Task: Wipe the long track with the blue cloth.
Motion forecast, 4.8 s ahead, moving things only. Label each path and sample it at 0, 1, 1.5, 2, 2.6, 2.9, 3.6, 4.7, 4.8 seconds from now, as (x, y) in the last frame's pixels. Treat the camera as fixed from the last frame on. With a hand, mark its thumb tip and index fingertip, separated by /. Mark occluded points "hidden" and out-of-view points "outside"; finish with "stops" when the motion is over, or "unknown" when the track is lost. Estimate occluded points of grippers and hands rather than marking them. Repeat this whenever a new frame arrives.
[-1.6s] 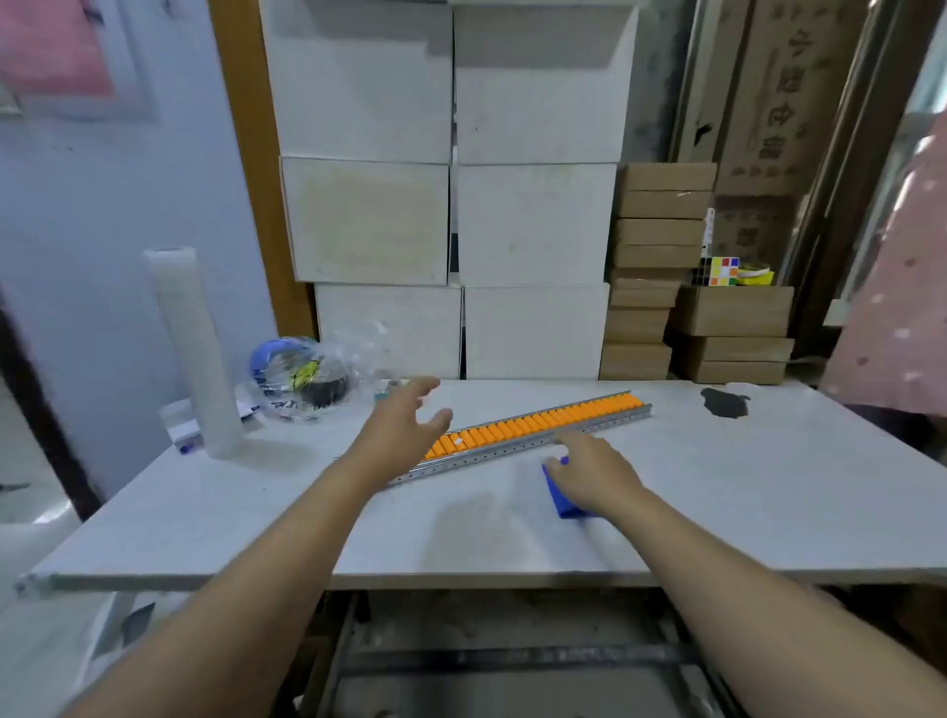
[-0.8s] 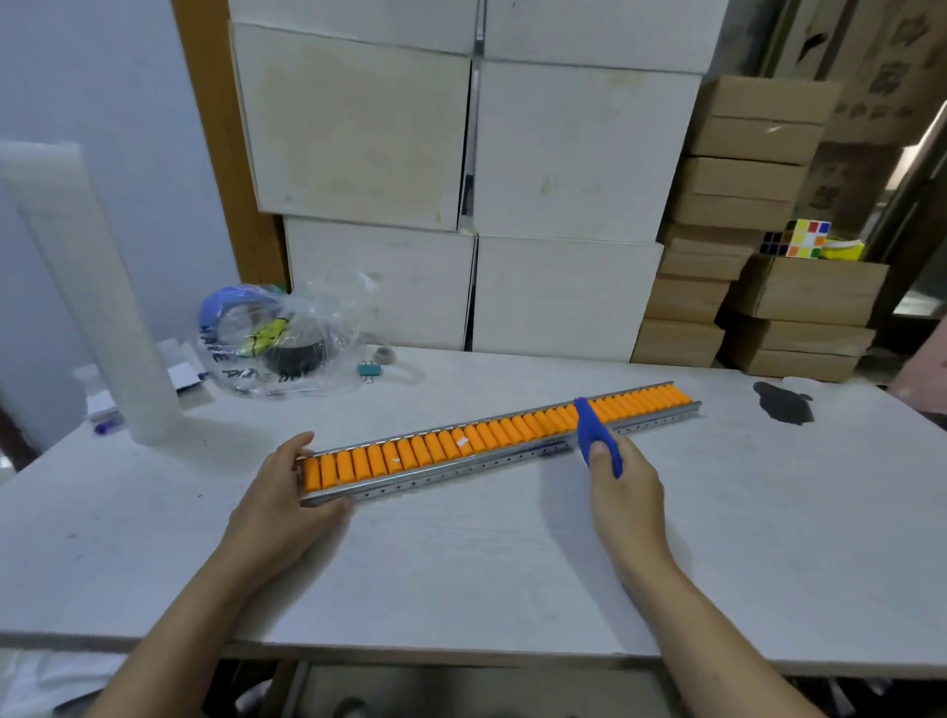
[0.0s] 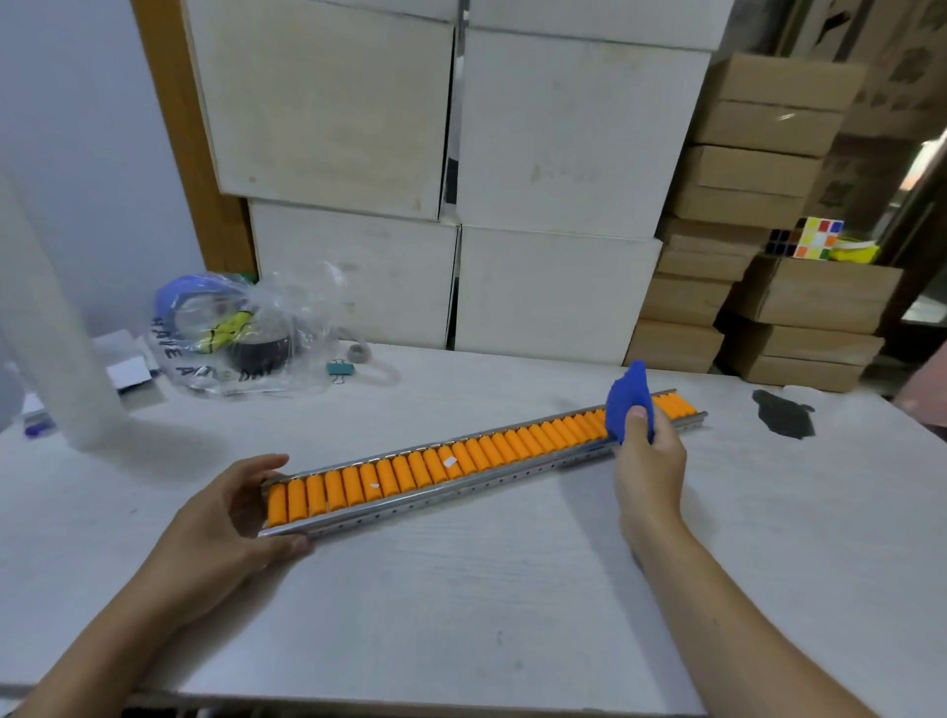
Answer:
blue cloth: (629, 403) (609, 401) (542, 422) (423, 454) (256, 494) (483, 399) (376, 476) (409, 491) (425, 487)
small white scrap: (450, 462) (450, 462) (450, 462) (368, 475) (236, 496) (478, 387) (356, 466) hidden hidden
left hand: (296, 560)/(295, 471) (268, 555)/(283, 462) (295, 545)/(282, 453) (297, 544)/(281, 454) (294, 547)/(211, 419) (298, 538)/(203, 421) (363, 472)/(363, 449) (218, 525)/(219, 497) (213, 523)/(215, 497)
right hand: (643, 409)/(633, 395) (605, 408)/(613, 403) (530, 430)/(542, 422) (411, 463)/(418, 443) (278, 472)/(262, 485) (510, 381)/(492, 379) (398, 456)/(364, 457) (449, 465)/(427, 452) (462, 464)/(441, 450)

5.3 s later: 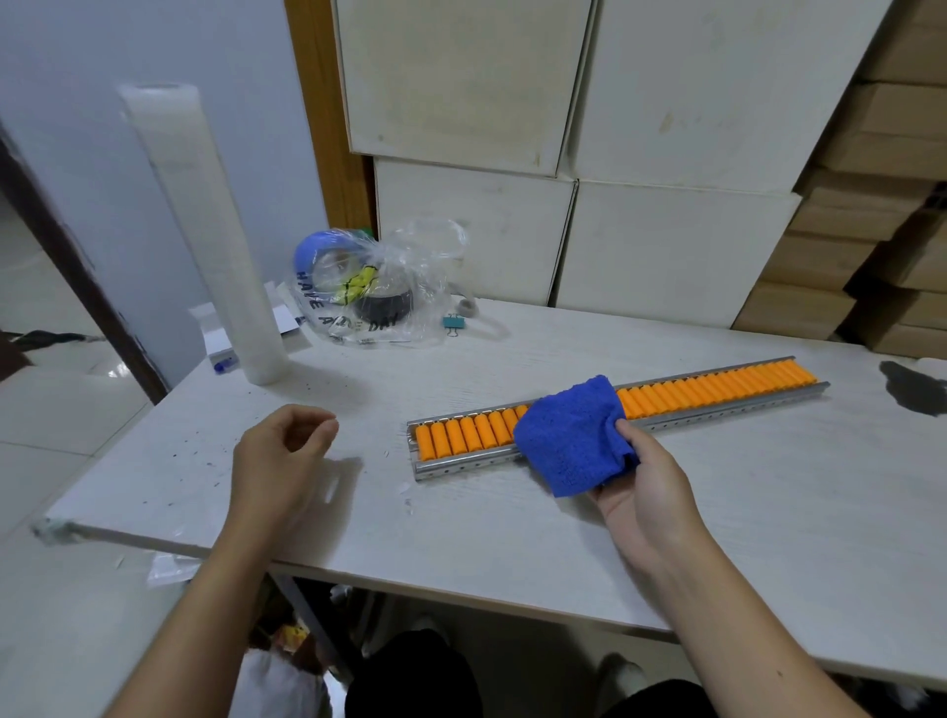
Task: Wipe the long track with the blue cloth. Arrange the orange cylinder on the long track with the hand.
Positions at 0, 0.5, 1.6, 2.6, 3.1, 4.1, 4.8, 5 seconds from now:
blue cloth: (574, 435) (762, 339) (591, 393) (560, 518) (566, 513) stops
left hand: (334, 422)/(337, 418) (477, 479)/(437, 396) (446, 478)/(422, 413) (450, 471)/(413, 386) (449, 471)/(416, 389) (448, 471)/(417, 393) stops
right hand: (613, 419)/(595, 406) (788, 342)/(764, 360) (577, 398)/(573, 402) (507, 576)/(536, 482) (414, 461)/(414, 413) (453, 426)/(456, 383) (528, 443)/(541, 389) (622, 389)/(628, 360)

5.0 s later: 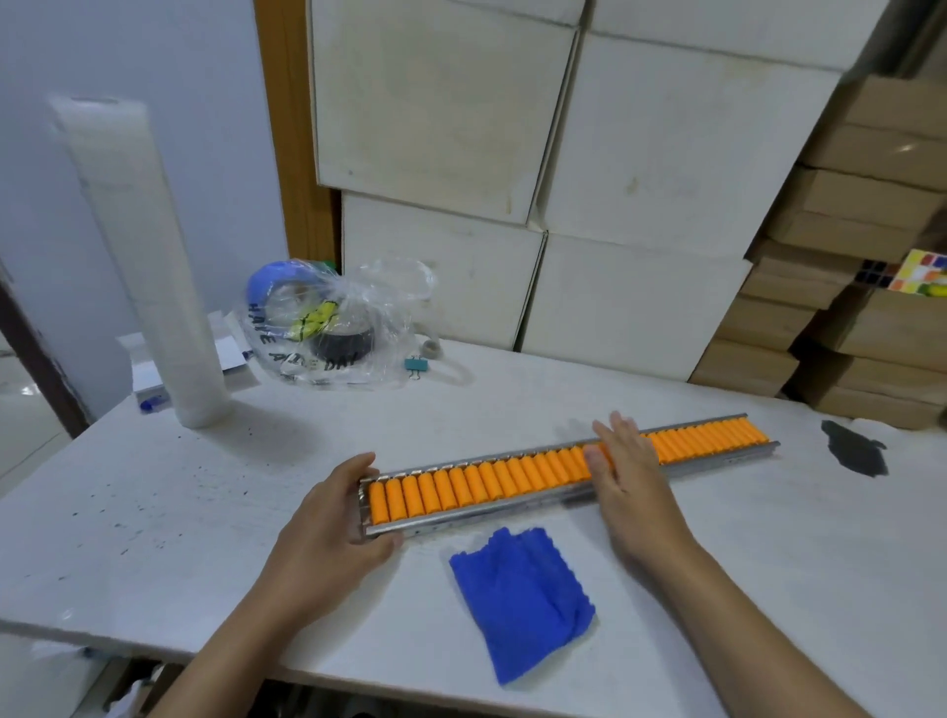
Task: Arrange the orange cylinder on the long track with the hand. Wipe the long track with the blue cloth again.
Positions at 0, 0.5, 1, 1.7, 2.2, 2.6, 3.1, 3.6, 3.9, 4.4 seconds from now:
blue cloth: (521, 598) (521, 598) (521, 598) (521, 598) (521, 598) (516, 585) (792, 381) (726, 415) (665, 429) (488, 468)
left hand: (398, 539)/(377, 450) (475, 514)/(461, 419) (527, 504)/(528, 413) (528, 510)/(525, 423) (468, 530)/(442, 434) (428, 541)/(388, 444) (419, 546)/(392, 445) (389, 543)/(391, 451) (379, 537)/(382, 453) (378, 539)/(349, 444)
right hand: (588, 447)/(594, 414) (606, 472)/(603, 428) (714, 423)/(713, 409) (725, 429)/(737, 412) (581, 602)/(542, 528) (549, 634)/(516, 603) (799, 410)/(805, 380) (720, 427)/(719, 423) (659, 442)/(668, 422) (468, 487)/(470, 471)

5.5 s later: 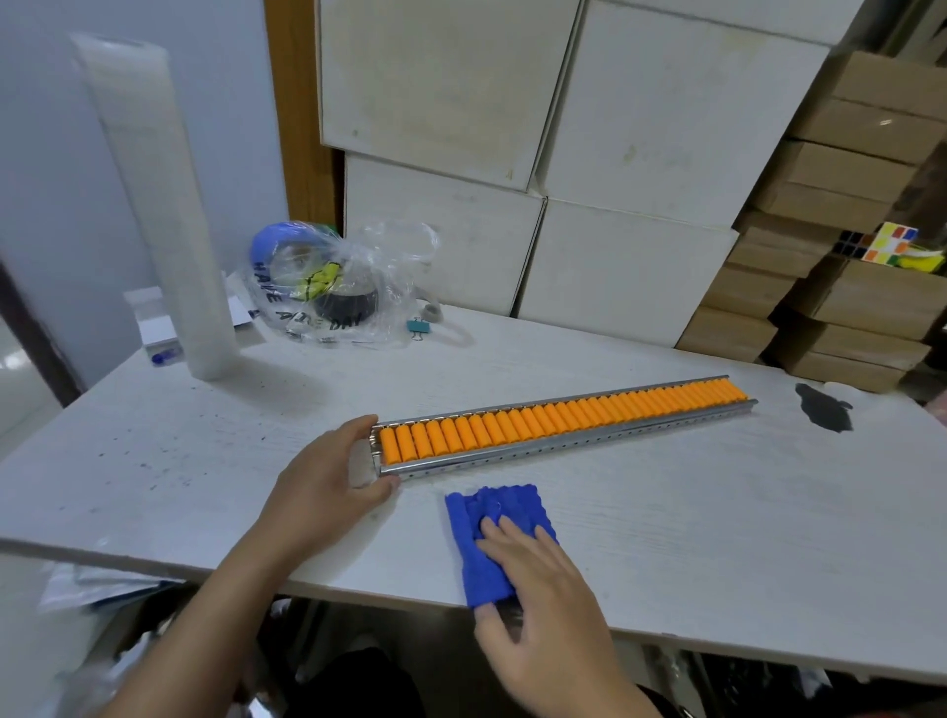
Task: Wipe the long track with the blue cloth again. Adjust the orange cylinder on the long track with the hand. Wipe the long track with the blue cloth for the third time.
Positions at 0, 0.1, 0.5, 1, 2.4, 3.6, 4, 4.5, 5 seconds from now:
blue cloth: (499, 539) (498, 539) (494, 541) (491, 539) (490, 545) (485, 538) (577, 507) (750, 372) (670, 392)
left hand: (396, 471)/(375, 405) (397, 471)/(376, 405) (396, 470)/(376, 402) (398, 471)/(376, 403) (394, 474)/(375, 406) (398, 486)/(399, 418) (407, 480)/(392, 413) (408, 484)/(402, 422) (403, 490)/(384, 427)
right hand: (469, 599)/(459, 521) (460, 605)/(458, 522) (437, 633)/(454, 513) (428, 641)/(470, 500) (466, 466)/(462, 414) (464, 586)/(449, 498) (583, 493)/(582, 487) (748, 384)/(744, 386) (663, 399)/(664, 387)

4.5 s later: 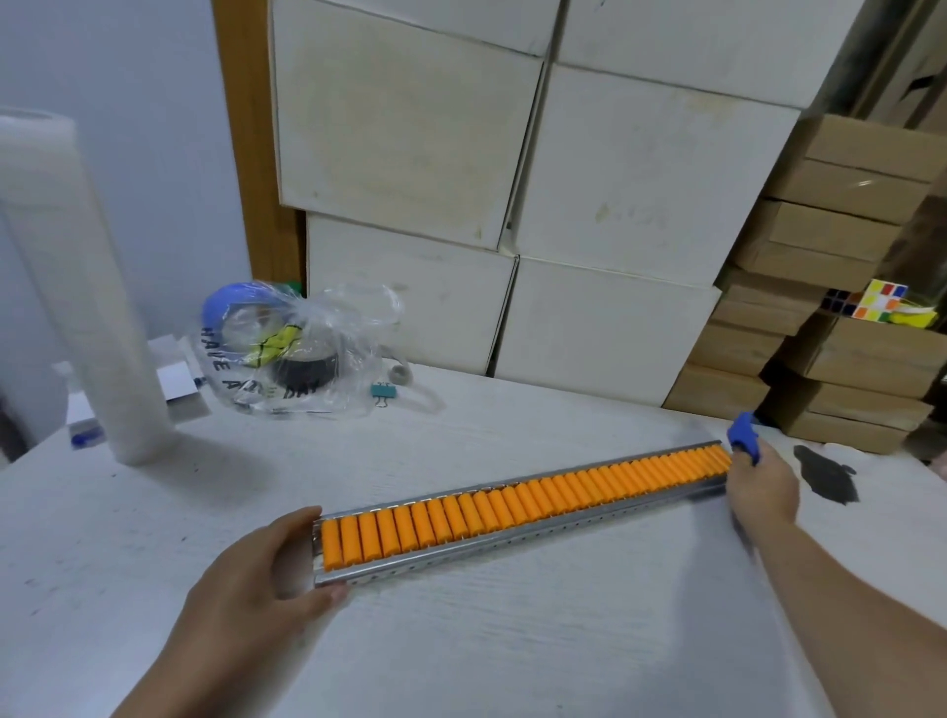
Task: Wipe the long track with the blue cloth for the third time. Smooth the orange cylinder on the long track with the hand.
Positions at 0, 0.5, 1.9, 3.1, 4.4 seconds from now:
blue cloth: (743, 437) (658, 461) (513, 682) stops
left hand: (345, 601)/(338, 526) (342, 605)/(325, 523) (343, 594)/(318, 505) (347, 593)/(333, 508) (328, 588)/(319, 502)
right hand: (741, 455)/(736, 455) (648, 476)/(649, 461) (363, 594)/(369, 517) (587, 482)/(586, 450) (289, 643)/(307, 532)

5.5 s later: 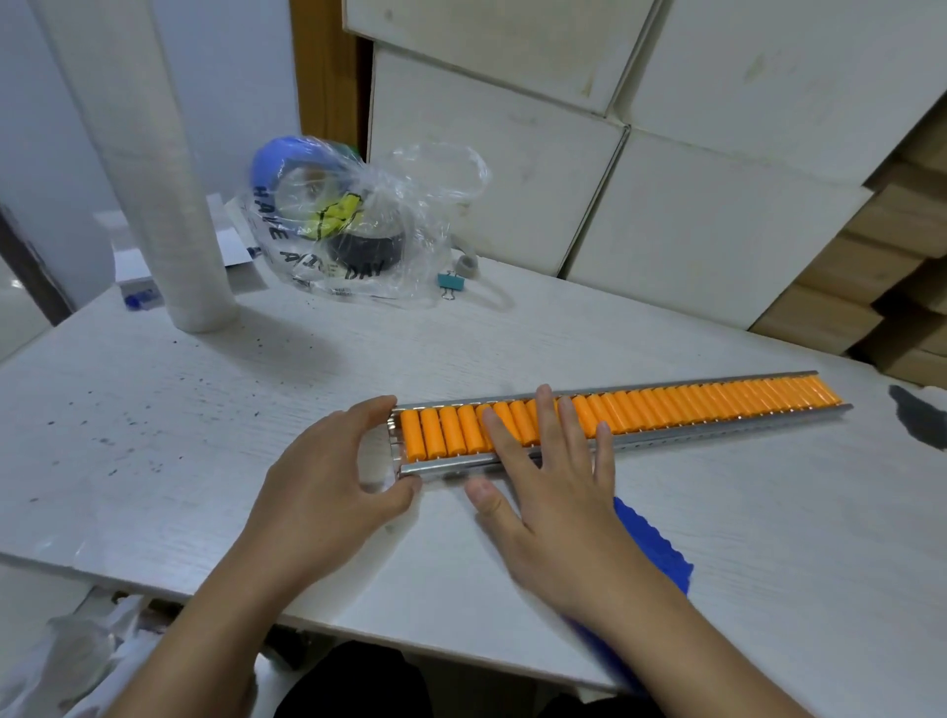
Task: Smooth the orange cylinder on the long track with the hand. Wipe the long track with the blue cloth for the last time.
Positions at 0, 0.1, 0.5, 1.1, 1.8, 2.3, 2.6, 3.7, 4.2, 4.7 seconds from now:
left hand: (418, 478)/(397, 390) (415, 479)/(396, 392) (410, 483)/(406, 393) (439, 496)/(397, 397) (529, 480)/(504, 364) (560, 449)/(579, 348) (539, 461)/(546, 362) (518, 493)/(534, 410) unknown
right hand: (475, 476)/(487, 396) (495, 474)/(504, 396) (554, 465)/(564, 395) (562, 461)/(563, 389) (598, 448)/(596, 382) (621, 448)/(620, 383) (677, 440)/(675, 387) (760, 411)/(752, 376) (799, 408)/(780, 373) (806, 404)/(801, 371)

